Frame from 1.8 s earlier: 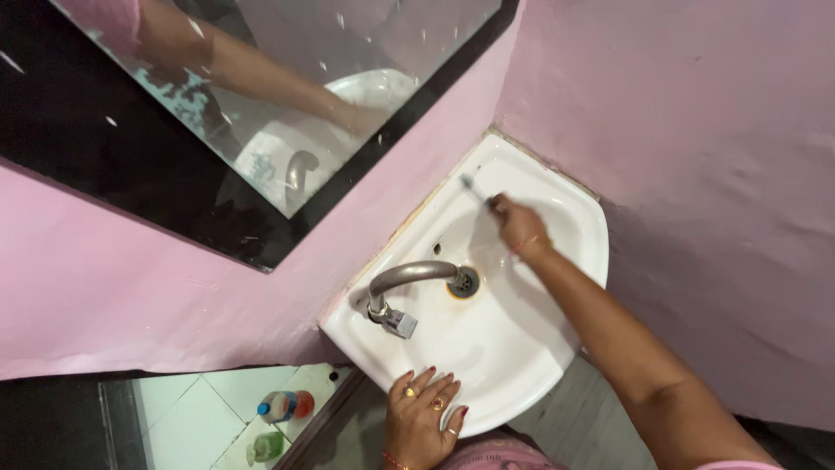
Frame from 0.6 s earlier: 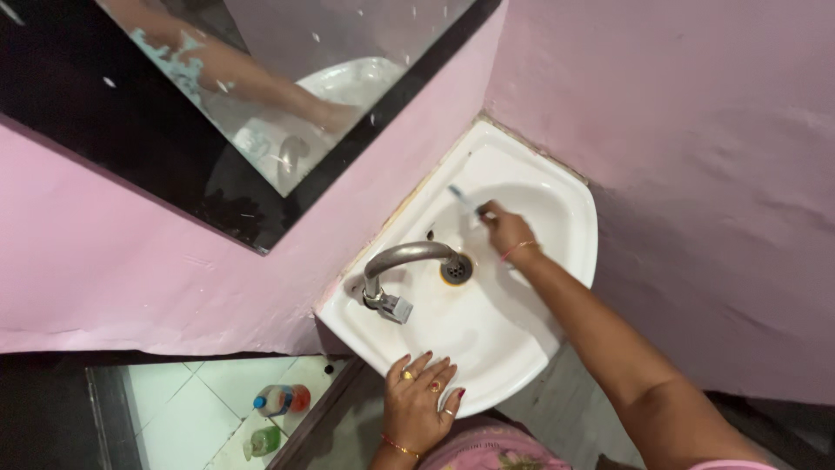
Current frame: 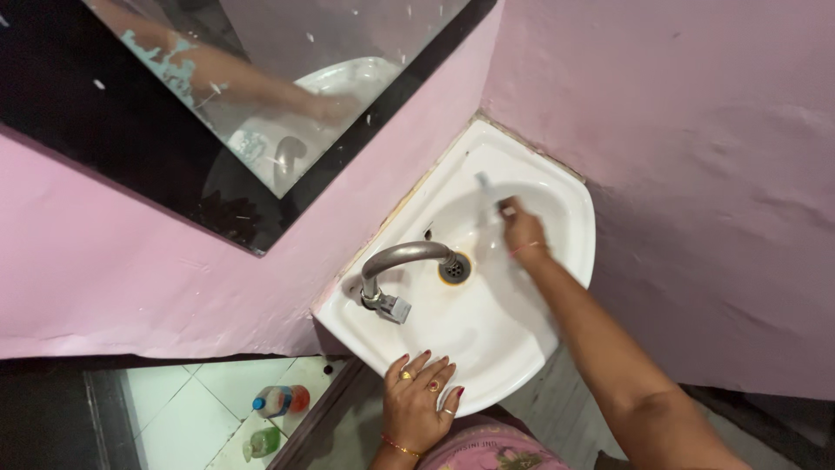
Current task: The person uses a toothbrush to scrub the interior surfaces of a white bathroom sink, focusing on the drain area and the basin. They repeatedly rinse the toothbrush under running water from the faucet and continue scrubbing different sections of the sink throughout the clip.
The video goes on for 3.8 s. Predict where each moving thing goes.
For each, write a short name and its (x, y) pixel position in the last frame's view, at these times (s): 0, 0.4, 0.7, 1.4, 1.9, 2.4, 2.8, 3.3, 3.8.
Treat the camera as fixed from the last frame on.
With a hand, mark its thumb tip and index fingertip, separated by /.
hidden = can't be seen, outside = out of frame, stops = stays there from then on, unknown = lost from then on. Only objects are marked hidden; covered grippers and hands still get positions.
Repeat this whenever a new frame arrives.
blue and white toothbrush: (498, 206) (504, 194) (562, 197) (613, 233) (608, 262) (574, 280) (573, 253) (522, 294) (498, 295)
right hand: (508, 214)/(500, 204) (509, 199)/(510, 197) (568, 203)/(564, 200) (625, 237)/(618, 239) (619, 265)/(615, 268) (583, 285)/(580, 281) (574, 259)/(577, 255) (540, 306)/(523, 297) (508, 295)/(498, 292)

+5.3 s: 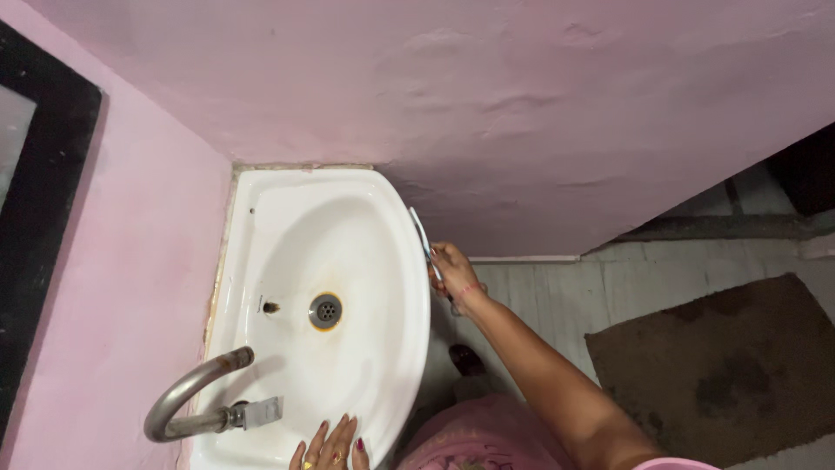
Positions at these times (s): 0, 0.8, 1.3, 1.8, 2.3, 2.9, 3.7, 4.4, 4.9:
blue and white toothbrush: (432, 260) (428, 240) (427, 232) (447, 288) (430, 309) (425, 350) (430, 368) (433, 381) (472, 325)
left hand: (354, 441)/(349, 424) (358, 452)/(355, 424) (358, 450)/(354, 424) (352, 444)/(349, 420) (346, 437)/(346, 417) (349, 434)/(346, 415) (355, 432)/(350, 412) stops
right hand: (433, 250)/(427, 253) (428, 232)/(422, 235) (429, 227)/(424, 228) (449, 275)/(444, 275) (433, 300)/(429, 301) (428, 341)/(424, 338) (430, 358)/(428, 355) (435, 372)/(432, 368) (473, 326)/(465, 324)

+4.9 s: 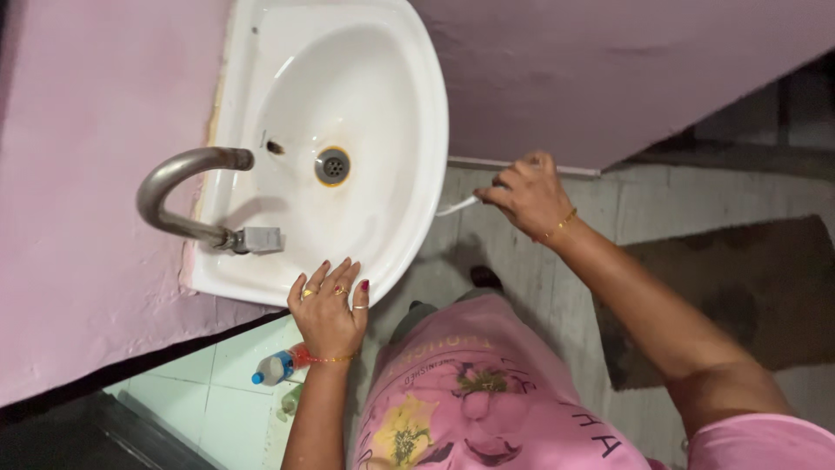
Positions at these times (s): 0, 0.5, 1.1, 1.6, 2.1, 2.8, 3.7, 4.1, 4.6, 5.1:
blue and white toothbrush: (485, 195) (484, 179) (403, 274) (347, 239) (292, 204) (268, 222) (364, 224) (370, 216) (369, 235) (370, 231)
left hand: (361, 284)/(356, 266) (352, 285)/(343, 265) (344, 357)/(354, 324) (353, 345)/(368, 313) (349, 370)/(361, 337) (355, 370)/(366, 340) (394, 291)/(328, 270) (392, 291)/(331, 268) (396, 294)/(330, 269) (398, 294)/(332, 270)
right hand: (487, 196)/(478, 194) (484, 182)/(483, 185) (409, 270)/(412, 262) (342, 282)/(349, 274) (286, 243)/(274, 229) (281, 238)/(289, 219) (363, 229)/(390, 214) (363, 221)/(394, 212) (367, 234)/(396, 225) (369, 236)/(400, 226)

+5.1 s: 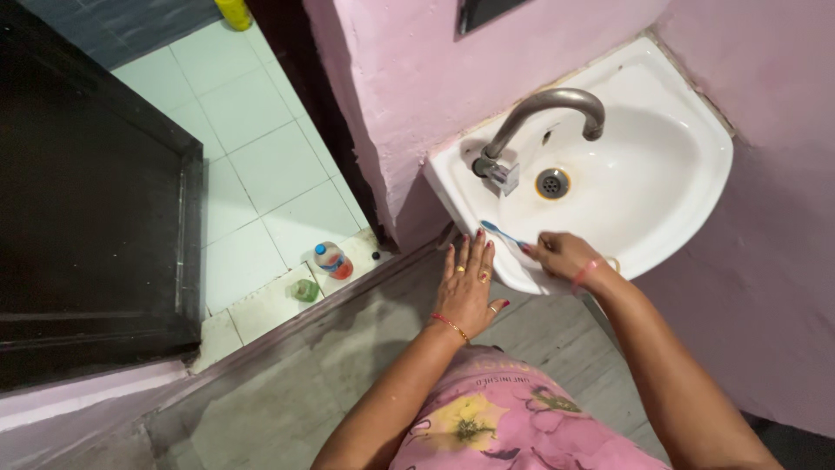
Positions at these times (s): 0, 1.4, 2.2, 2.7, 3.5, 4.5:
blue and white toothbrush: (524, 245) (521, 247) (495, 213) (485, 224) (461, 184) (472, 189)
left hand: (505, 303)/(487, 241) (500, 308)/(489, 245) (497, 313)/(485, 249) (488, 239)/(491, 234) (463, 196)/(458, 176) (463, 209)/(468, 189)
right hand: (524, 247)/(544, 264) (525, 248)/(533, 263) (498, 217)/(508, 228) (497, 254)/(495, 230) (562, 260)/(560, 259) (564, 264)/(564, 263)

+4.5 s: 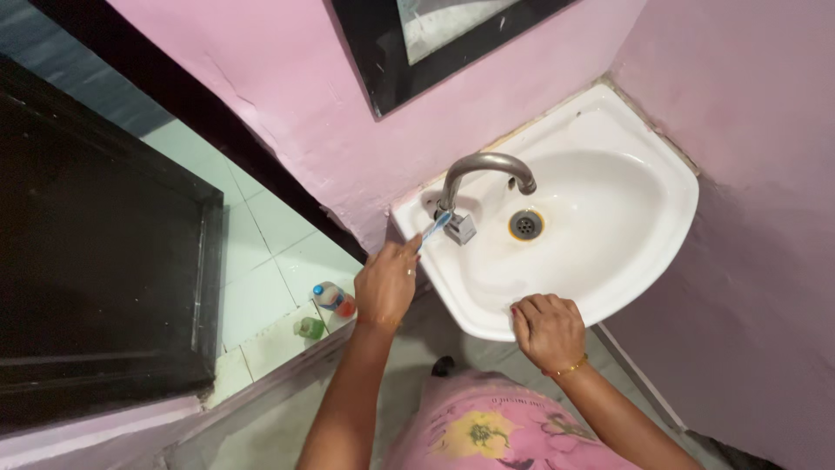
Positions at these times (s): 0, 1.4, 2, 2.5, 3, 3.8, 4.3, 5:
blue and white toothbrush: (421, 238) (407, 213) (416, 215) (480, 262) (485, 225) (477, 224) (481, 232) (491, 234)
left hand: (414, 257)/(419, 238) (396, 219)/(407, 211) (414, 219)/(425, 208) (484, 290)/(472, 274) (459, 247)/(430, 204) stops
right hand: (515, 309)/(517, 307) (515, 310)/(517, 310) (513, 313)/(515, 313) (480, 274)/(471, 266) (487, 222)/(476, 206) (488, 235)/(468, 210) (485, 242)/(474, 224) (493, 241)/(486, 227)

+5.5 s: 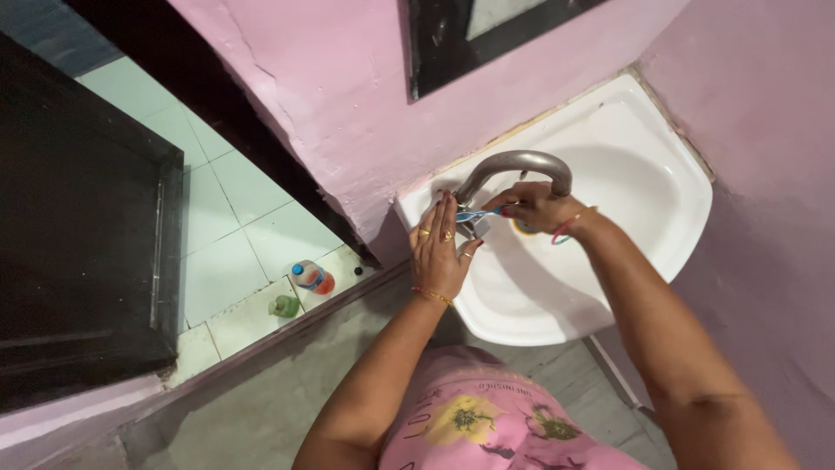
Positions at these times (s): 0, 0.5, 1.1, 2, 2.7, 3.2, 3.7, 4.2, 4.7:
blue and white toothbrush: (500, 211) (488, 193) (500, 187) (500, 231) (505, 247) (529, 219) (532, 202) (539, 202) (507, 240)
left hand: (479, 243)/(449, 195) (482, 238)/(451, 189) (481, 234)/(453, 188) (478, 235)/(448, 189) (478, 237)/(447, 192) (494, 257)/(448, 190) stops
right hand: (504, 212)/(492, 205) (496, 195)/(481, 190) (516, 183)/(503, 175) (510, 237)/(502, 219) (508, 250)/(500, 249) (521, 226)/(519, 216) (522, 217)/(512, 210) (539, 210)/(531, 206) (500, 243)/(504, 235)

